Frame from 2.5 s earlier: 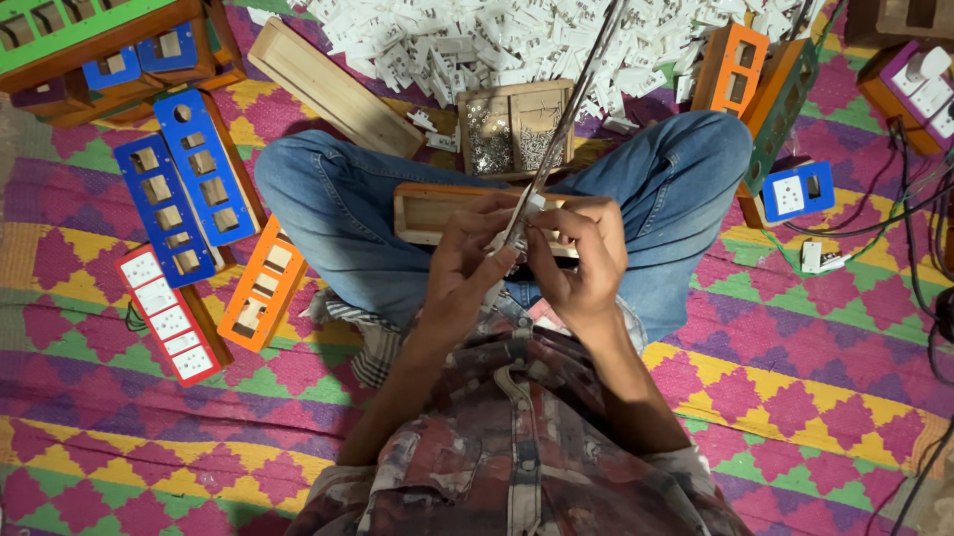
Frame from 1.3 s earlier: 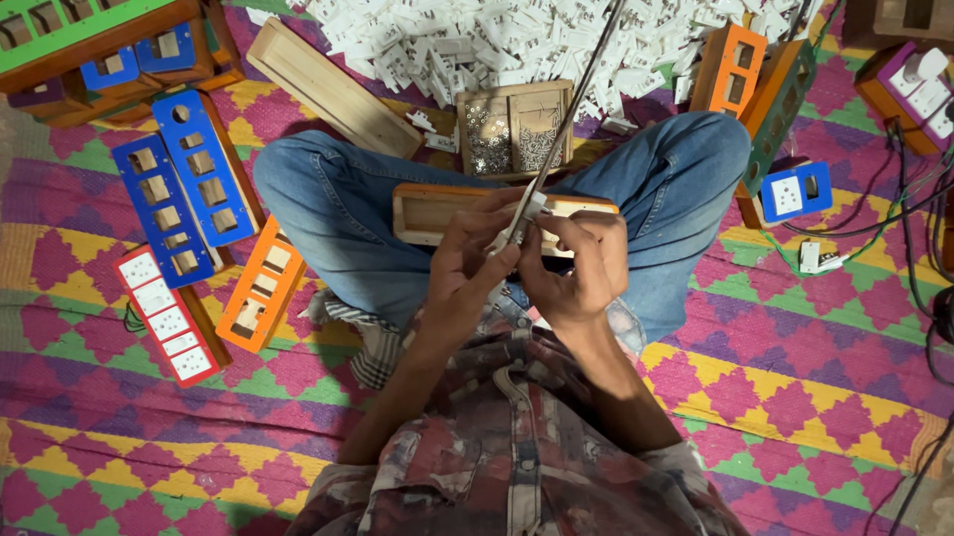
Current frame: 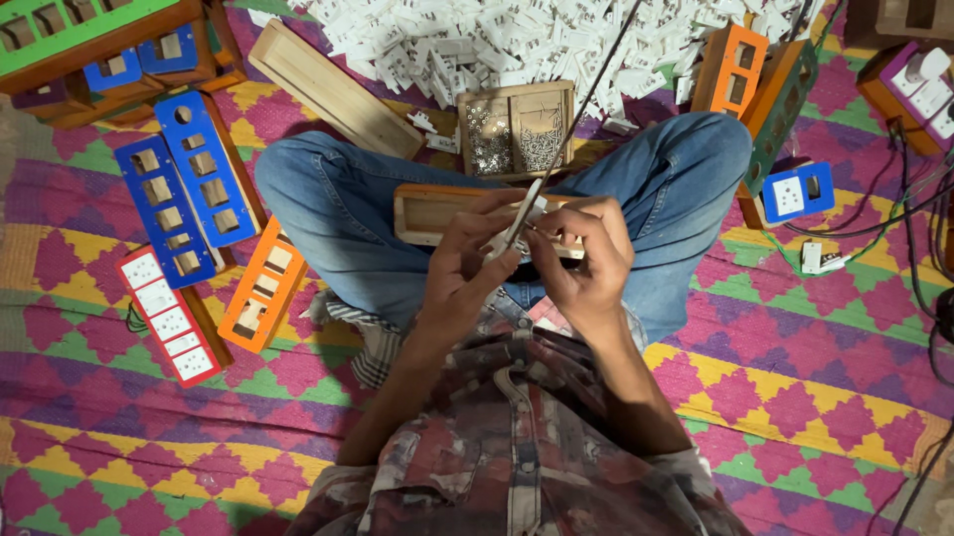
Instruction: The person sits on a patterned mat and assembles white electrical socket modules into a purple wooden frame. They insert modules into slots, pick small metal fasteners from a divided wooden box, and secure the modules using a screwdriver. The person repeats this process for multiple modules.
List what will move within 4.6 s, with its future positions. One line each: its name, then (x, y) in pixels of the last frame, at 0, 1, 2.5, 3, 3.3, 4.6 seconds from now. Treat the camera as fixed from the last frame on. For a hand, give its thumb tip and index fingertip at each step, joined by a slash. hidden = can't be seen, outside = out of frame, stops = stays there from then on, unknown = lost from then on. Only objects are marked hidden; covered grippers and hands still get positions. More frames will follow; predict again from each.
right hand: (530, 228)/(546, 220) (534, 230)/(552, 217) (531, 229)/(546, 219) (539, 229)/(557, 226) (545, 216)/(570, 212) (555, 212)/(566, 200)

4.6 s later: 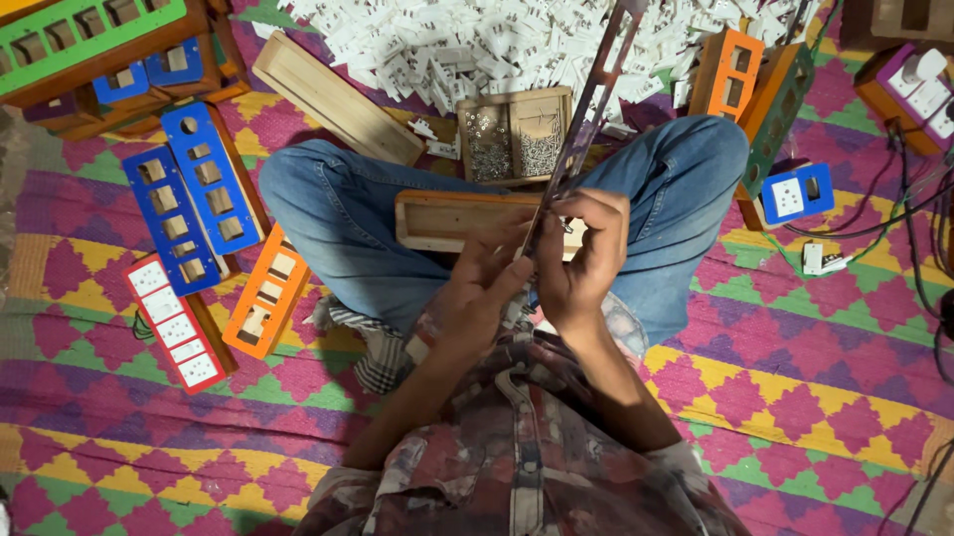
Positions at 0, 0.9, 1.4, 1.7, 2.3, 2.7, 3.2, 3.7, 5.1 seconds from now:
purple switchboard frame with white sockets: (577, 138) (580, 148) (581, 137) (583, 135) (562, 123) (574, 118) (574, 120) (573, 120) (528, 124)
left hand: (527, 267)/(517, 235) (538, 271)/(535, 232) (537, 269)/(531, 231) (543, 272)/(535, 235) (531, 256)/(524, 222) (541, 262)/(536, 221) (544, 262)/(537, 221) (540, 265)/(532, 229) (501, 220)/(498, 191)
right hand: (550, 216)/(561, 204) (563, 208)/(578, 196) (560, 206)/(576, 191) (560, 214)/(580, 197) (543, 227)/(568, 199) (558, 216)/(571, 187) (557, 221)/(573, 187) (557, 214)/(569, 190) (602, 219)/(603, 190)

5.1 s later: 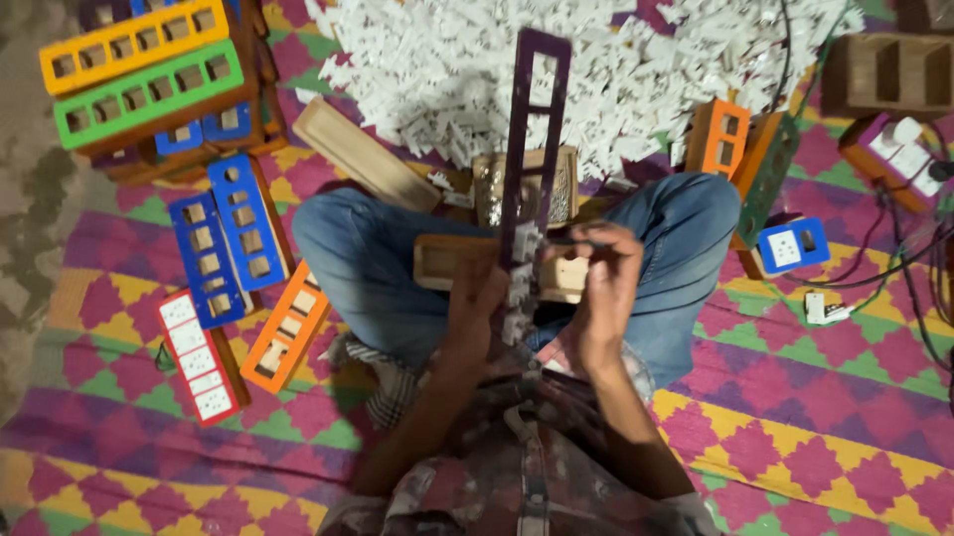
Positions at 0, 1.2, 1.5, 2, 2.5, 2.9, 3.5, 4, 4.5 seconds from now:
purple switchboard frame with white sockets: (529, 186) (594, 215) (559, 252) (484, 266) (485, 289) (501, 273) stops
left hand: (505, 269)/(502, 244) (532, 314)/(505, 250) (512, 305)/(483, 231) (453, 307)/(447, 247) (452, 328)/(456, 265) (493, 304)/(485, 242) stops
right hand: (593, 267)/(594, 242) (628, 273)/(596, 234) (591, 261)/(576, 242) (560, 294)/(541, 304) (595, 154)/(593, 166) (589, 165)/(591, 161) (587, 173)/(587, 169) stops

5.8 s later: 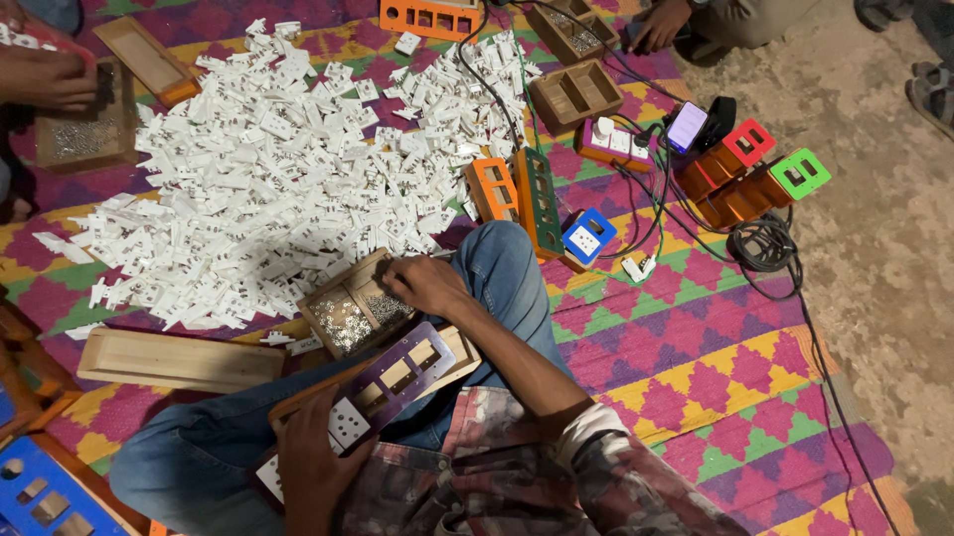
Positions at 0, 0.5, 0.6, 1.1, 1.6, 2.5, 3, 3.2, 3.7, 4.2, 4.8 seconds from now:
right hand: (392, 283)/(391, 280) (390, 282)/(389, 279) (390, 281)/(389, 280) (379, 289)/(369, 274) outside/(503, 517) outside outside outside outside outside/(603, 484) (593, 511)/(540, 435)

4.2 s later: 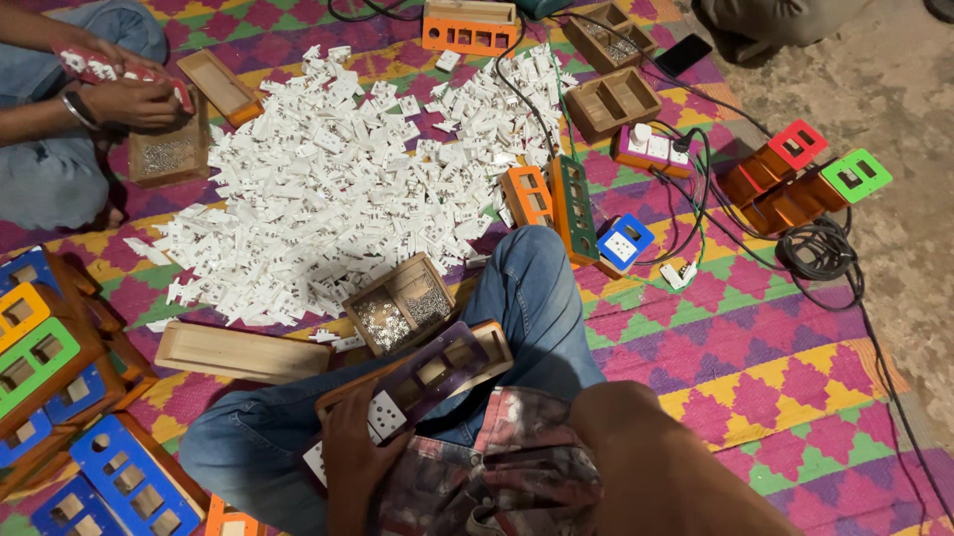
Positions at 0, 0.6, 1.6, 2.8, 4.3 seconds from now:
right hand: (636, 531)/(585, 446) (573, 470)/(530, 402) (600, 495)/(542, 432) (430, 313)/(431, 301) (432, 315)/(433, 305)

